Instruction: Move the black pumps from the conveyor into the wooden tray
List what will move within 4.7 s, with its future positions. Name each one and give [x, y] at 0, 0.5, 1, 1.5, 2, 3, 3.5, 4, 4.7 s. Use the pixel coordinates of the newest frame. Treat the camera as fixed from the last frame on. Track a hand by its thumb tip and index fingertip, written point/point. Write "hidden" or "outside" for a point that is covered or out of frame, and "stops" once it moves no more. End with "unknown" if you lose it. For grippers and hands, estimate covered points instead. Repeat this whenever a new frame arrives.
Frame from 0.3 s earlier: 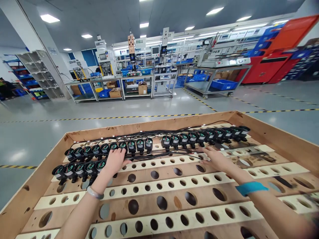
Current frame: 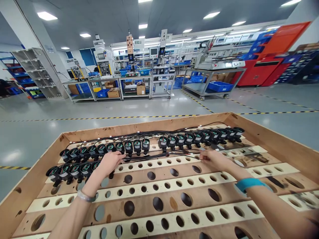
first pair of black pumps with cables: [111, 170] [111, 169] [110, 168] [107, 169] [103, 169] stops
left hand: [120, 158]/[125, 156] [122, 160]/[125, 154] [119, 158]/[122, 155] [106, 156]/[108, 151] [69, 168]/[74, 161] [78, 161]/[78, 159] unknown
right hand: [204, 159]/[203, 162] [192, 149]/[190, 151] [173, 151]/[173, 154] [165, 153]/[167, 156] [123, 157]/[123, 156] [120, 166]/[115, 162] outside unknown

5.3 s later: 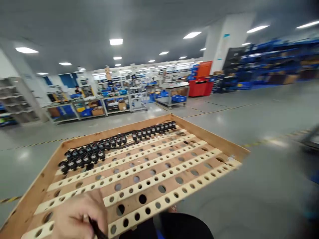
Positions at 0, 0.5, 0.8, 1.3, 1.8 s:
second pair of black pumps with cables: outside [120, 143] [101, 142] [98, 145] [91, 145]

